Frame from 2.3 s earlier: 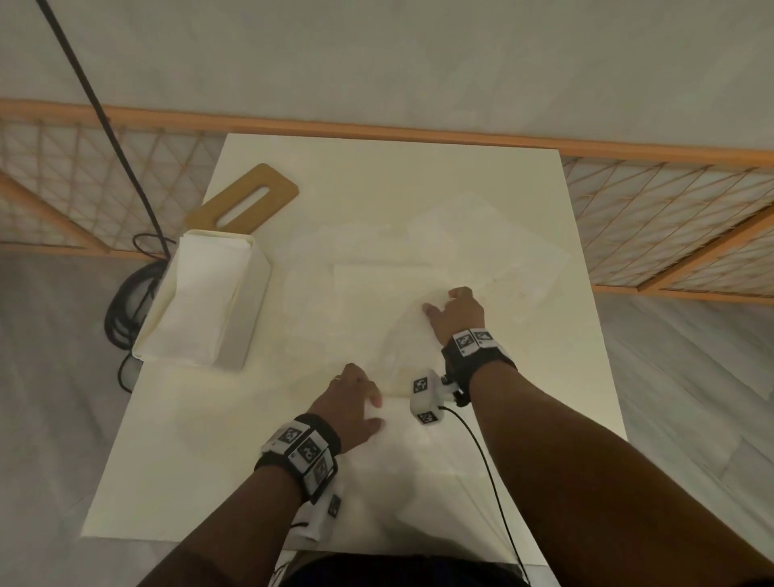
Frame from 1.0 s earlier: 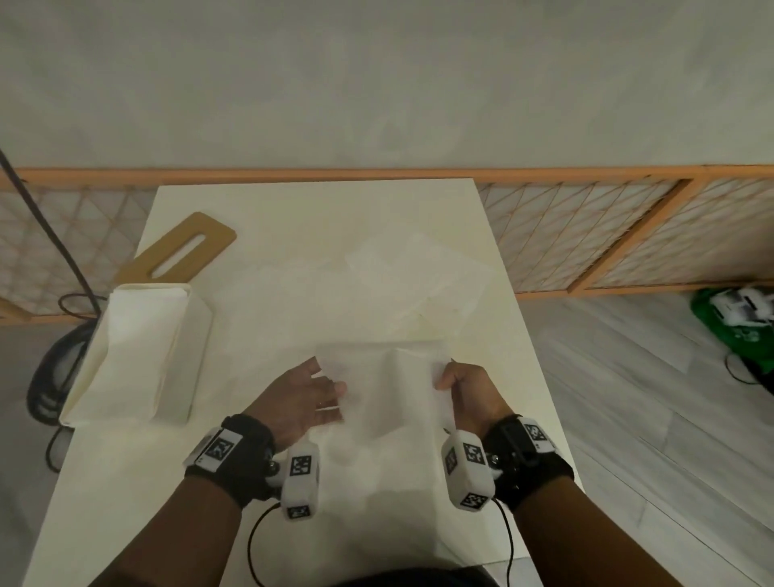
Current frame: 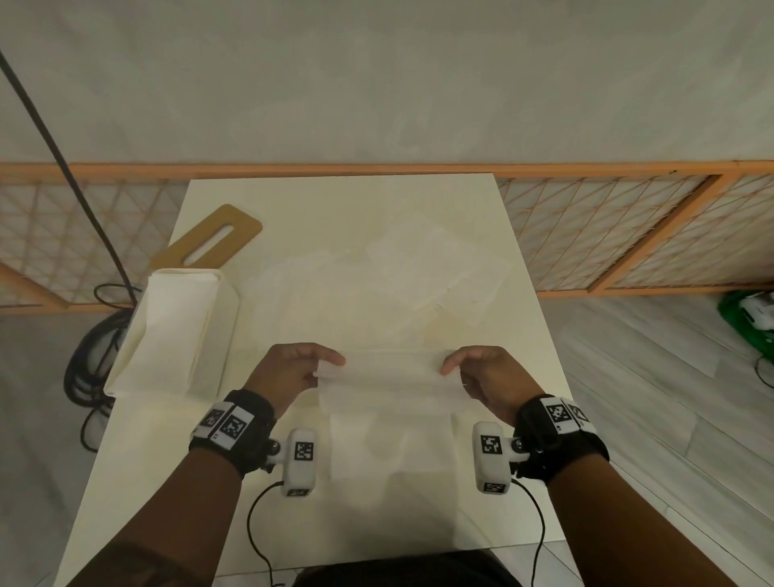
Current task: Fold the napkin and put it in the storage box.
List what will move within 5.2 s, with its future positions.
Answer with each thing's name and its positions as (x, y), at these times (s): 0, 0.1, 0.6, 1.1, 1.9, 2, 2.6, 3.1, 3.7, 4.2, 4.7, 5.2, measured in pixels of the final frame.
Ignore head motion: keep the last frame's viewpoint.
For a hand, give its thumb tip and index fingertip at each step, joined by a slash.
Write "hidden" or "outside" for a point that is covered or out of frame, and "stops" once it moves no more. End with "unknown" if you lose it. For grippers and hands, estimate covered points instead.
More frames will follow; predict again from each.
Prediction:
white paper napkin: (389, 381) (392, 386) (398, 437) (394, 438) (392, 445) (392, 445) (392, 445) (392, 445) (392, 445) (392, 445) hidden hidden
white paper napkin: hidden hidden hidden (379, 351) (387, 354) (390, 346) (377, 346) (392, 369) (379, 346) (394, 396) (394, 438) (396, 439)
left hand: (322, 368)/(343, 363) (320, 369)/(344, 366) (351, 440)/(355, 419) (349, 442)/(354, 424) (366, 318)/(365, 322) (367, 310)/(365, 313) (326, 316)/(327, 320) (324, 305)/(353, 326) (314, 348)/(323, 340) (342, 388)/(343, 382) (344, 438)/(351, 426) (345, 448)/(345, 433)
right hand: (462, 371)/(444, 374) (464, 375)/(438, 372) (444, 439)/(437, 427) (431, 423)/(435, 418) (417, 377)/(415, 382) (413, 360)/(410, 368) (397, 342)/(389, 335) (426, 344)/(415, 342) (431, 342)/(421, 338) (445, 361)/(427, 370) (443, 434)/(429, 421) (430, 397)/(434, 399)

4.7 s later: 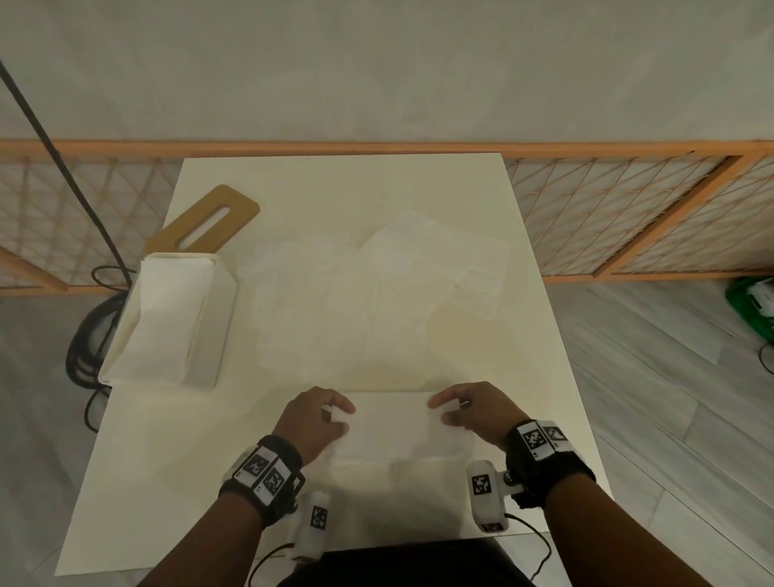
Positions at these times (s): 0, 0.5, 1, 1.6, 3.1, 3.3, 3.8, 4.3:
white paper napkin: hidden (390, 318) (390, 318) (392, 324) (378, 348) (391, 360) (402, 374) (397, 419)
left hand: (345, 427)/(352, 416) (346, 437)/(346, 422) (357, 367)/(352, 378) (369, 354)/(371, 366) (313, 332)/(327, 320) (322, 357)/(342, 351) (343, 358)/(357, 357) (345, 419)/(354, 408)
right hand: (445, 424)/(431, 411) (433, 386)/(436, 389) (406, 336)/(405, 341) (407, 345)/(403, 343) (430, 327)/(419, 320) (450, 343)/(433, 341) (447, 352)/(439, 348) (445, 414)/(433, 399)

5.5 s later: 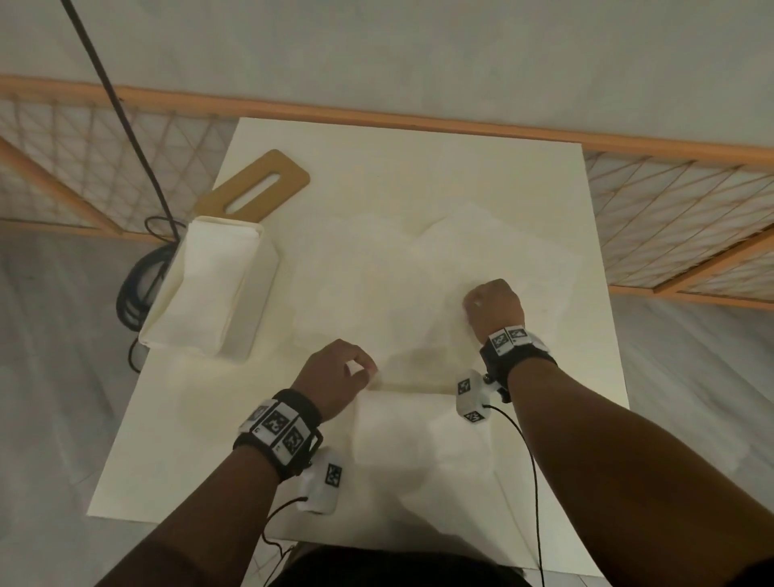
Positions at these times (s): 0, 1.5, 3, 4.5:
white paper napkin: (478, 254) (433, 365) (431, 443) hidden
white paper napkin: (542, 288) (542, 288) (542, 288) (413, 387)
left hand: (371, 370)/(374, 373) (385, 328)/(388, 318) (371, 423)/(383, 403) (374, 350)/(390, 355)
right hand: (472, 302)/(472, 303) (482, 350)/(476, 335) (477, 426)/(466, 413) (429, 403)/(426, 398)

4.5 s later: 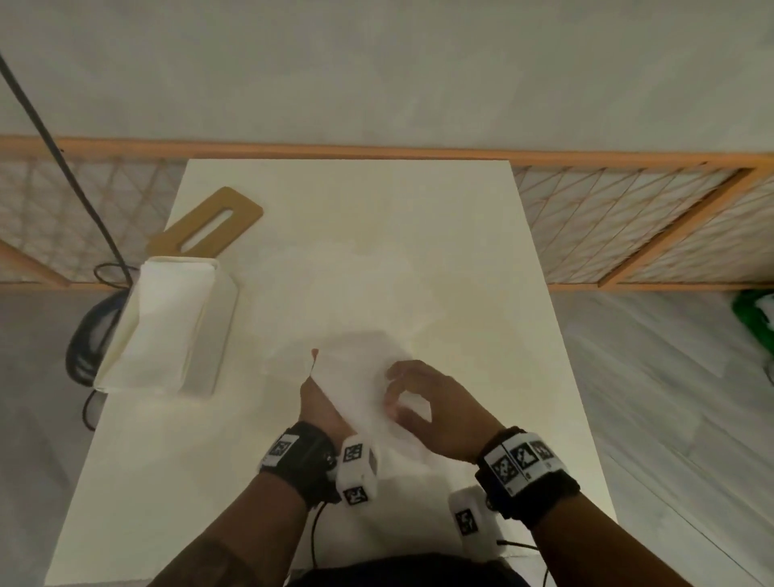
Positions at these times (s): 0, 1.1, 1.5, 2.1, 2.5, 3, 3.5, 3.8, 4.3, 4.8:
white paper napkin: (369, 390) (390, 394) (392, 404) (395, 440) (395, 441) hidden hidden hidden hidden hidden
stack of folded white napkins: (399, 458) (399, 458) (399, 458) (399, 458) (394, 444) (420, 433) (393, 424) (385, 414) (380, 402) (162, 295)
left hand: (338, 367)/(353, 369) (328, 387)/(342, 381) (339, 384)/(345, 384) (345, 437)/(350, 418) (345, 433)/(351, 413) (404, 436)/(399, 409) (397, 409)/(381, 395) (381, 421)/(362, 390) (374, 417)/(362, 365) (147, 320)/(157, 302)
right hand: (392, 408)/(389, 404) (457, 379)/(439, 376) (447, 377)/(438, 379) (440, 434)/(434, 421) (438, 432)/(435, 402) (432, 411)/(429, 384) (394, 391)/(416, 385) (401, 413)/(415, 366) (408, 418)/(389, 384) (197, 313)/(191, 285)

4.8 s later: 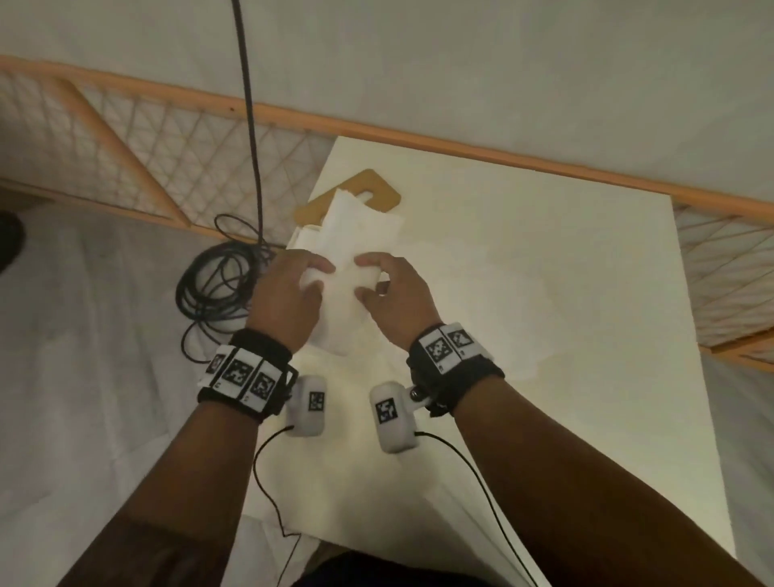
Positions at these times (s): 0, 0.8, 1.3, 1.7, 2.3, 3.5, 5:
stack of folded white napkins: (346, 269) (306, 273) (308, 288) stops
pile of loose white napkins: (484, 305) (484, 305) (484, 305) (456, 336) (513, 391) (586, 440) (586, 440)
white paper napkin: hidden hidden hidden hidden hidden (510, 408) (486, 448)
left hand: (316, 287)/(329, 273) (325, 321)/(299, 293) (321, 323)/(308, 294) (421, 403)/(423, 364) (477, 431)/(471, 435) (435, 390)/(439, 386) (415, 427)/(430, 423)
right hand: (359, 291)/(358, 263) (307, 297)/(311, 259) (416, 316)/(435, 293) (478, 402)/(474, 385) (586, 439)/(573, 418) (553, 415)/(547, 407) (582, 396)/(576, 394)

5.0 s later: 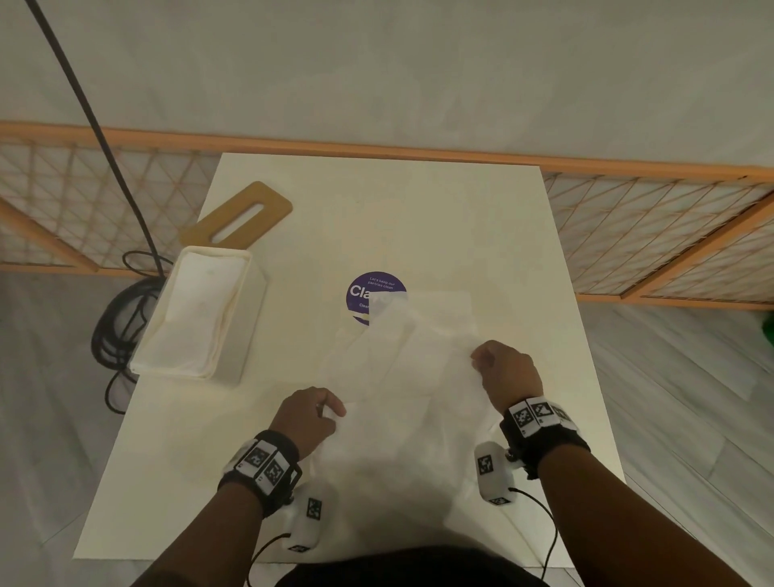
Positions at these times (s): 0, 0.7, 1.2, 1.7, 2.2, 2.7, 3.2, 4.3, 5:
white paper napkin: (441, 369) (419, 332) (406, 337) (401, 342) (380, 389) (379, 397) (375, 391) (388, 415) (394, 412)
white paper napkin: (421, 315) (421, 315) (421, 315) (421, 315) (421, 315) (421, 315) (421, 315) (426, 323) (427, 332)
left hand: (328, 426)/(341, 419) (392, 334)/(388, 324) (368, 338)/(369, 323) (343, 328)/(360, 328) (340, 408)/(328, 388) (340, 413)/(334, 394) (338, 393)/(327, 372) (347, 399)/(353, 383) (383, 309)/(389, 335)
right hand: (480, 361)/(474, 361) (445, 313)/(469, 300) (451, 329)/(446, 324) (462, 329)/(447, 325) (427, 380)/(425, 351) (415, 374)/(412, 358) (417, 366)/(419, 357) (455, 345)/(482, 336) (475, 325)/(484, 311)

